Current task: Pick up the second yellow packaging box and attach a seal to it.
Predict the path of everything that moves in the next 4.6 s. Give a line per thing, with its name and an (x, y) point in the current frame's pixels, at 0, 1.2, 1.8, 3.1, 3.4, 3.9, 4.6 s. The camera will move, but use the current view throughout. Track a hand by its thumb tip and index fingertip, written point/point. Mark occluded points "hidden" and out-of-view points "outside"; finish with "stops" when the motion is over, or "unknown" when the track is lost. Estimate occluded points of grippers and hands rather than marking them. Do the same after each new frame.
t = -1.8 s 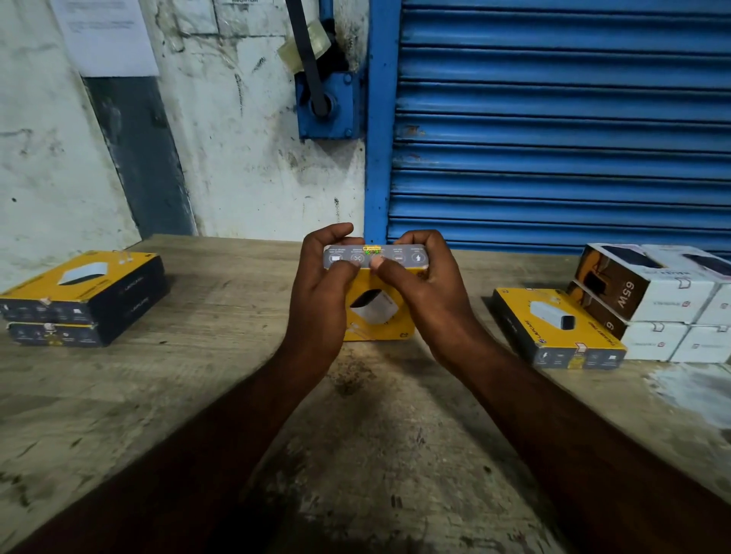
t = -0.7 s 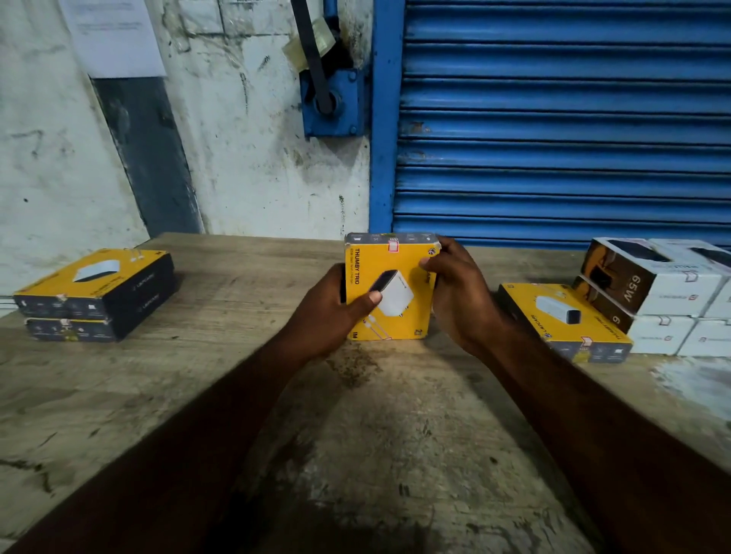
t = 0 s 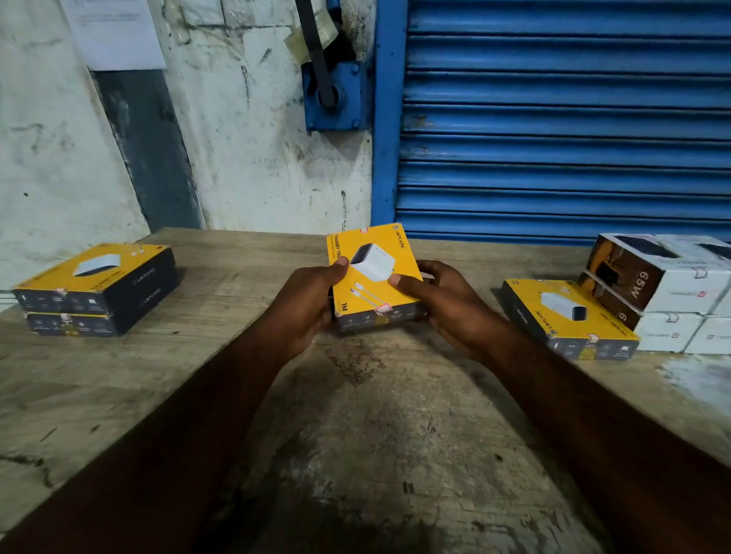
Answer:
yellow charger box: (375, 275) (361, 288) (364, 291) (366, 294) stops
small red and white seal sticker: (384, 308) (366, 283) (367, 284) (371, 289) (373, 284) (377, 282) (378, 280)
left hand: (344, 261)/(358, 274) (345, 273)/(355, 285) (349, 274)/(356, 289) (353, 277)/(363, 290) (353, 275)/(362, 286) (356, 279)/(364, 290) (356, 281)/(364, 291)
right hand: (389, 279)/(398, 268) (381, 285)/(379, 275) stops

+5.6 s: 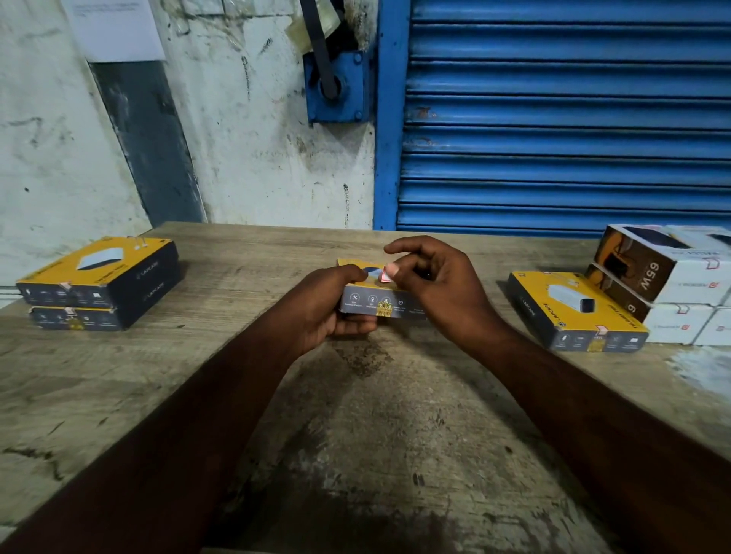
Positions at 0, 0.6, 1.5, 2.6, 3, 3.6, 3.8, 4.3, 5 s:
yellow charger box: (378, 288) (373, 278) (374, 275) (373, 276) (374, 278) (376, 279) (377, 281) (381, 282) (384, 270)
left hand: (363, 275)/(370, 282) (364, 268)/(364, 278) (362, 264)/(370, 267) (360, 262)/(370, 267) (363, 264)/(371, 268) (365, 268)/(371, 272) (367, 272)/(371, 275) (369, 274)/(374, 279) (361, 263)/(370, 267)
right hand: (386, 265)/(383, 250) (389, 273)/(388, 275) (388, 277)/(387, 269) (384, 281)/(384, 273) (382, 279)/(385, 272) (384, 285)/(385, 274) (385, 286)/(383, 275) (387, 288)/(389, 242) (390, 277)/(407, 240)

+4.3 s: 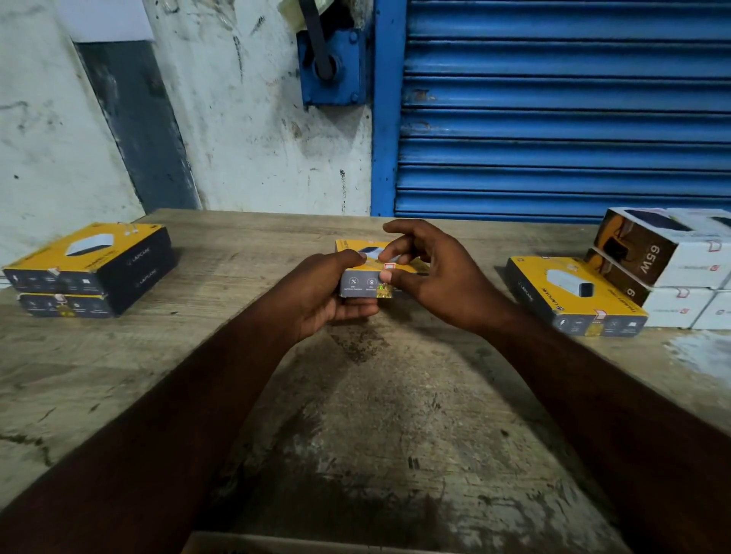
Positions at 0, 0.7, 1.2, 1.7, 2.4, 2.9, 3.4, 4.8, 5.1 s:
yellow charger box: (377, 267) (380, 255) (382, 250) (387, 243) (390, 236) (387, 231) (388, 228) (396, 198) (394, 203)
small red and white seal sticker: (389, 266) (381, 254) (383, 243) (387, 241) (391, 238) (388, 239) (390, 237) hidden (394, 257)
left hand: (364, 259)/(370, 264) (356, 247)/(365, 252) (383, 229)/(369, 244) (384, 237)/(339, 215) (363, 241)/(341, 210) (387, 239)/(335, 202) (378, 236)/(337, 200) (367, 231)/(365, 209) (366, 229)/(363, 210)
right hand: (383, 273)/(385, 226) (386, 262)/(404, 224) (395, 263)/(397, 239) (389, 239)/(406, 227) (396, 241)/(414, 215) (399, 243)/(412, 214) (394, 241)/(413, 209) (391, 255)/(394, 230) (397, 238)/(390, 226)

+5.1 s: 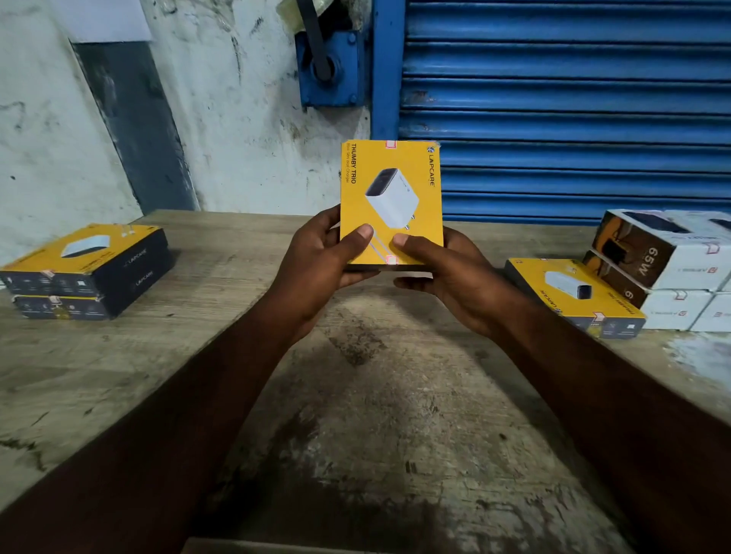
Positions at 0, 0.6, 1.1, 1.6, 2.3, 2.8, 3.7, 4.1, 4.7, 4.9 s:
yellow charger box: (392, 204) (388, 216) (385, 210) (387, 206) (386, 221) (387, 232) (385, 232) (387, 233) (428, 247) (457, 262)
small red and white seal sticker: (392, 259) (389, 259) (389, 259) (389, 259) (386, 260) (392, 251) (392, 249) (398, 248) (471, 274) (520, 288)
left hand: (364, 230)/(361, 211) (383, 249)/(375, 214) (386, 256)/(371, 212) (367, 250)/(365, 209) (368, 237)/(351, 201) (368, 237)/(371, 218) (389, 274)/(376, 218) (385, 259)/(379, 230) (453, 289)/(418, 233) (492, 298)/(451, 243)
right hand: (395, 239)/(388, 228) (394, 248)/(408, 232) (390, 246)/(410, 219) (397, 243)/(413, 220) (390, 233)/(428, 190) (390, 251)/(402, 213) (391, 251)/(400, 217) (406, 249)/(410, 217) (468, 273)/(484, 221) (511, 287)/(517, 244)

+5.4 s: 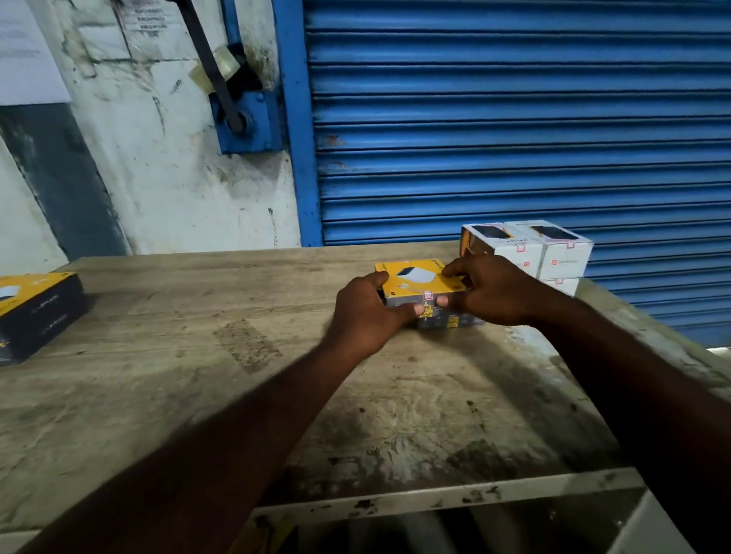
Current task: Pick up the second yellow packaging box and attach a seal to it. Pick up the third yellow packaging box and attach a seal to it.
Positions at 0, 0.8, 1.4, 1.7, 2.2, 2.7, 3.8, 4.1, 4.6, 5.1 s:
yellow charger box: (418, 283) (435, 271) stops
yellow charger box: (27, 304) (27, 304) (27, 304) (27, 304) (27, 304) outside (29, 293) (156, 282) (229, 266) (208, 269)
small red and white seal sticker: (429, 297) (442, 291) (452, 287) stops
left hand: (423, 307)/(385, 271) (436, 302)/(410, 263) (421, 294)/(407, 263) (367, 295)/(364, 263) (151, 309)/(132, 274) outside (96, 315)/(78, 288) (199, 306)/(183, 281) (245, 281)/(234, 269) (243, 304)/(255, 292)
right hand: (434, 299)/(442, 269) (476, 290)/(463, 285) (465, 289)/(463, 283) (379, 290)/(378, 269) (172, 301)/(185, 273) (2, 342)/(23, 293) (141, 301)/(148, 278) (242, 295)/(242, 271) (281, 288)/(285, 269) (286, 300)/(278, 278)

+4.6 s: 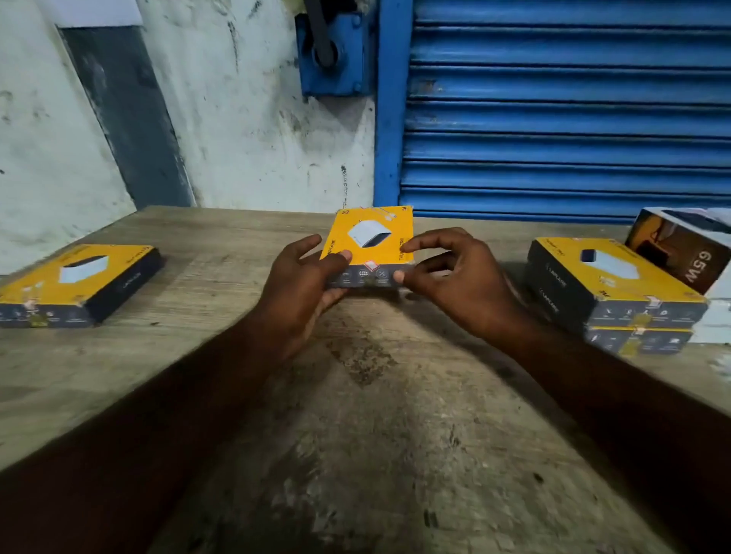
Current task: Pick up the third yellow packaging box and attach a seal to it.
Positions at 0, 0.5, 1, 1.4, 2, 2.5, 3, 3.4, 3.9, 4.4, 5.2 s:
yellow charger box: (369, 244) (348, 244) (351, 256) (362, 258) (353, 258) (357, 265) (357, 267) (353, 261) stops
left hand: (346, 256)/(329, 239) (345, 287)/(357, 271) (358, 256)/(365, 254) (361, 248)/(367, 253) (356, 252)/(365, 254) (362, 260)/(370, 260) (362, 263)/(368, 260) (357, 255)/(365, 259) stops
right hand: (395, 272)/(403, 247) (398, 287)/(390, 258) (385, 283)/(388, 258) (393, 271)/(394, 247) (387, 289)/(374, 263) (375, 305)/(380, 280) (373, 306)/(379, 280) (370, 296)/(378, 275) (372, 301)/(378, 280) (375, 293)/(374, 269) (377, 296)/(376, 275)

